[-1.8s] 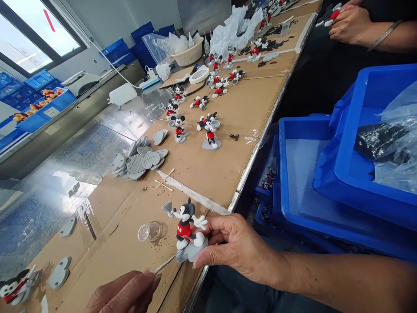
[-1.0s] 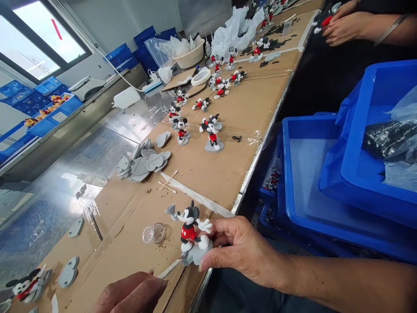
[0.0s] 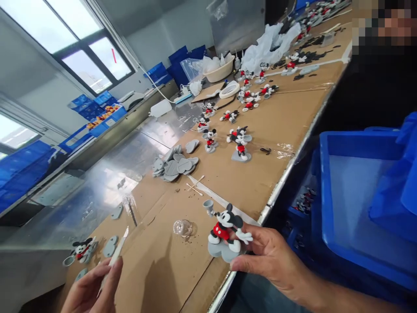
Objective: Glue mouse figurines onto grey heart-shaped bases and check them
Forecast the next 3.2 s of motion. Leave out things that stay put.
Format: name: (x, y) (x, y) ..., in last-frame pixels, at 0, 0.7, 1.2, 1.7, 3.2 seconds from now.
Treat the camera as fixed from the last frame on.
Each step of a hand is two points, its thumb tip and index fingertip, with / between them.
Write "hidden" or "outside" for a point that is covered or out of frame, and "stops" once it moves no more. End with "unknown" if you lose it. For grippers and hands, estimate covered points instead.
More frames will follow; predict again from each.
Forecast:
mouse figurine on grey heart base: (223, 232) (223, 225) (223, 224) (221, 227) (227, 306)
thin white-handled glue tool: (117, 251) (137, 236) (129, 235) (140, 246) (153, 222)
left hand: (121, 265)/(110, 259) (136, 240)/(132, 242) (129, 245)/(132, 242) (143, 253)/(138, 252) outside
right hand: (226, 265)/(219, 240) (228, 246)/(221, 229) (227, 248)/(221, 227) (228, 252)/(219, 225) outside

